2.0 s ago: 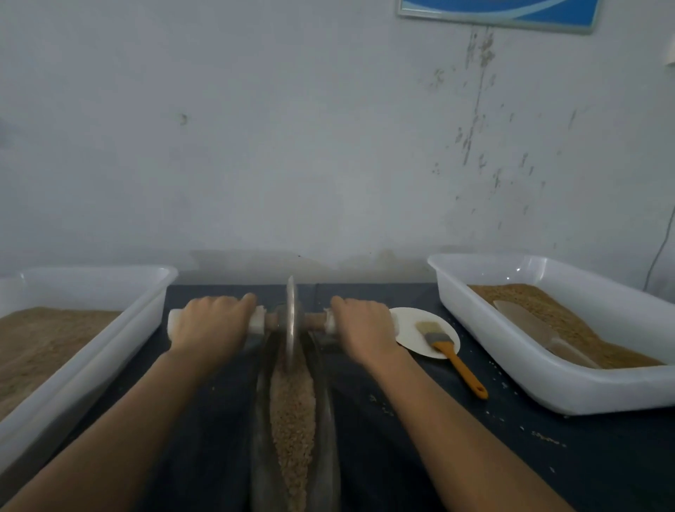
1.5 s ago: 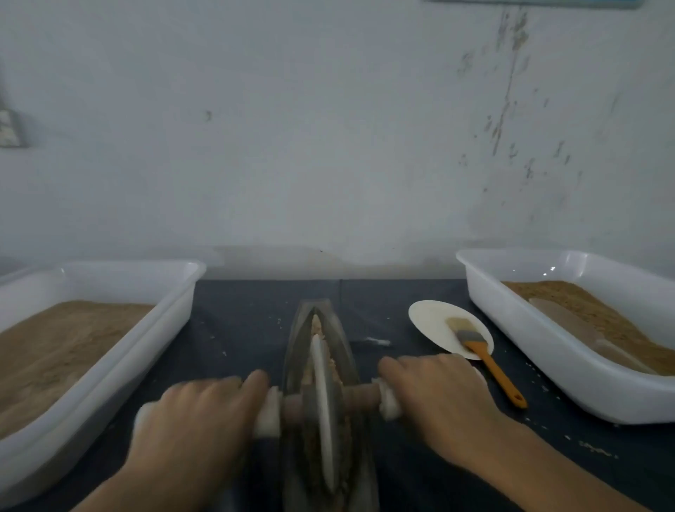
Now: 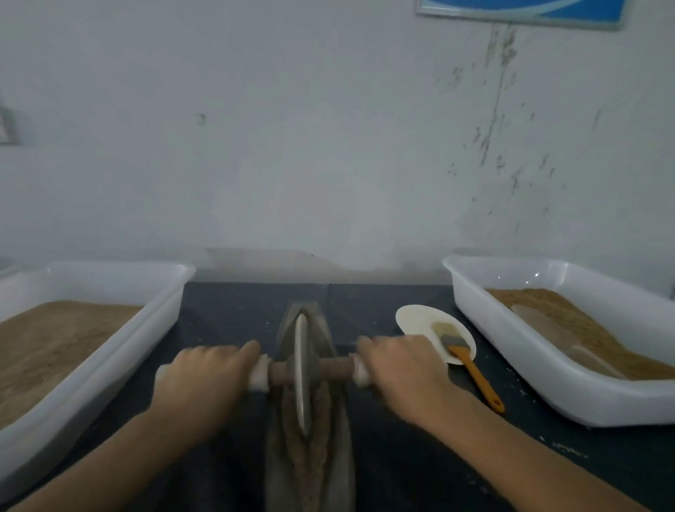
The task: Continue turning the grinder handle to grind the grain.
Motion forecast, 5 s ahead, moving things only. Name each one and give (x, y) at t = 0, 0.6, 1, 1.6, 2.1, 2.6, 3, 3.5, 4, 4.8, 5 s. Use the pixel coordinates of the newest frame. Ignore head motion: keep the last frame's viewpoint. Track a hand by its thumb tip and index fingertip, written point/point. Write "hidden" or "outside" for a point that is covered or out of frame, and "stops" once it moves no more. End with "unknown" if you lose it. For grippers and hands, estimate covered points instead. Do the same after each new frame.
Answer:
metal grinding wheel with white handles: (303, 373) (305, 405) (312, 343) (295, 325) (306, 383) (309, 417) (311, 330) (297, 400) (307, 404) (327, 381) (333, 369)
left hand: (249, 389)/(249, 368) (239, 425)/(240, 397) (262, 347)/(266, 329) (263, 339)/(258, 327) (252, 407)/(260, 369) (267, 436)/(270, 392) (269, 333)/(273, 317) (236, 432)/(247, 397) (224, 445)/(230, 414) (238, 386)/(248, 365) (237, 371)/(244, 360)
right hand: (377, 374)/(369, 357) (375, 407)/(368, 384) (355, 355)/(355, 338) (351, 316)/(344, 304) (361, 380)/(358, 358) (388, 440)/(382, 411) (359, 336)/(359, 322) (380, 389)/(369, 366) (404, 421)/(387, 394) (373, 397)/(384, 382) (388, 389)/(397, 378)

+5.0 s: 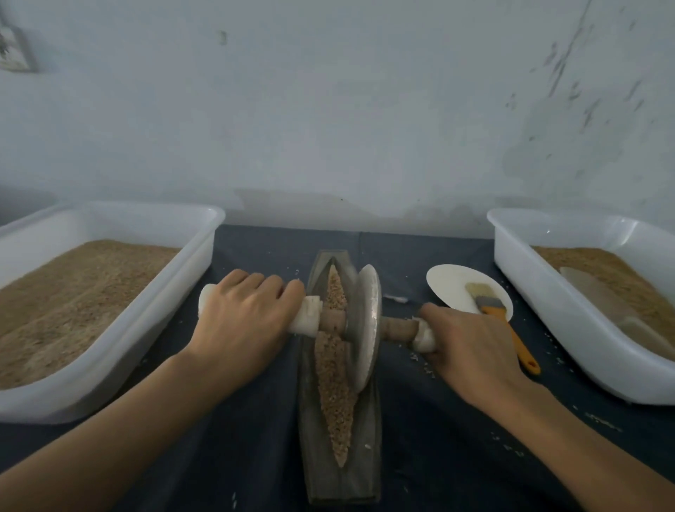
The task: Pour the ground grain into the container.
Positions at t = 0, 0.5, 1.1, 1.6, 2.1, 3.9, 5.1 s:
metal grinding wheel with white handles: (364, 326) (429, 296) (435, 310) (441, 310) (429, 304) stops
boat-shaped metal grinding trough: (336, 372) (336, 372) (336, 372) (336, 372) (340, 368) (216, 330) (87, 171)
brush with orange handle: (497, 315) (497, 315) (497, 315) (497, 315) (497, 315) (473, 235) (154, 220)
left hand: (270, 323)/(276, 315) (355, 251)/(373, 250) (383, 276)/(396, 275) (334, 266)/(321, 231) (320, 354)/(329, 352) (195, 319)/(203, 250) (53, 219)/(60, 152)
right hand: (419, 349)/(430, 341) (461, 342)/(475, 331) (464, 357)/(480, 350) (453, 367)/(477, 360) (441, 361)/(449, 361) (468, 262)/(461, 260) (180, 233)/(159, 226)

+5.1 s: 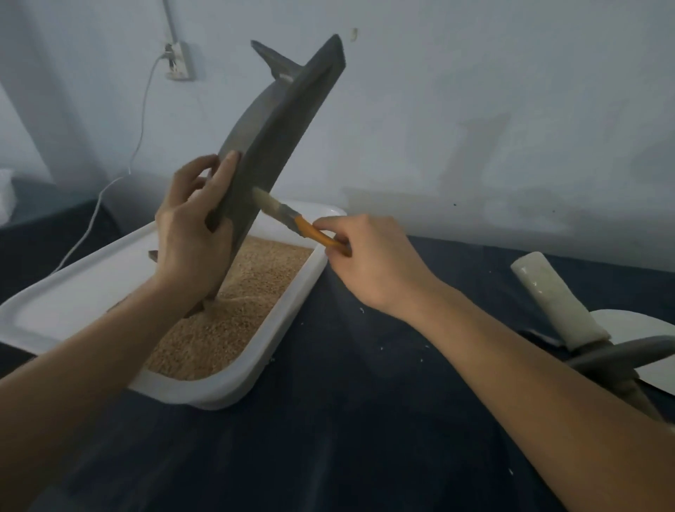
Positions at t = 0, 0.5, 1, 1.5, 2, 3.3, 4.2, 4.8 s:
boat-shaped metal grinding trough: (253, 174) (270, 179) (254, 173) (258, 147) (258, 140) (274, 71) (453, 407) (460, 402)
brush with orange handle: (303, 225) (353, 126) (277, 256) (261, 228) (274, 287) (349, 221) outside outside
left hand: (217, 217)/(233, 155) (224, 222)/(239, 157) (214, 217)/(213, 151) (215, 199)/(215, 128) (213, 189)/(212, 115) (233, 132)/(213, 30) (428, 403)/(437, 338) (431, 394)/(456, 345)
right hand: (328, 242)/(308, 232) (351, 150)/(348, 137) (310, 250)/(282, 233) (292, 245)/(251, 229) (315, 266)/(278, 257) (383, 239)/(334, 216) outside outside

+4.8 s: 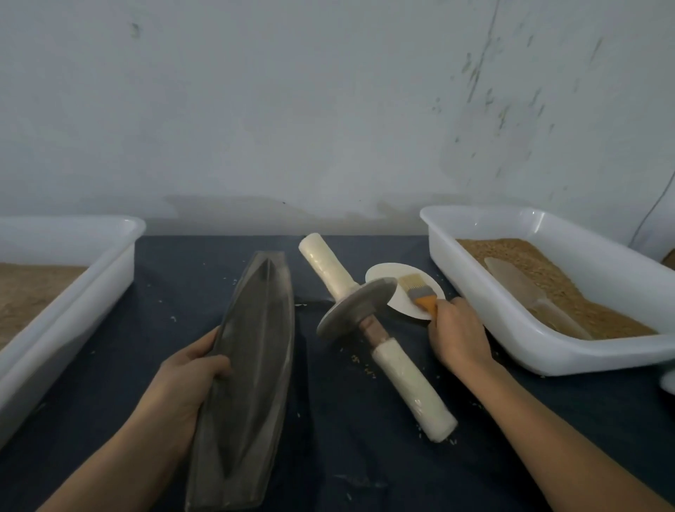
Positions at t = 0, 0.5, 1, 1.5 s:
metal grinding wheel with white handles: (356, 308) (356, 308) (343, 259) (252, 321)
left hand: (231, 377)/(248, 326) (302, 263)/(350, 240) (298, 245)/(297, 238) (183, 341)/(200, 319)
right hand: (436, 314)/(436, 309) (368, 391)/(399, 365) (399, 320)/(407, 301) (324, 334)/(324, 317)

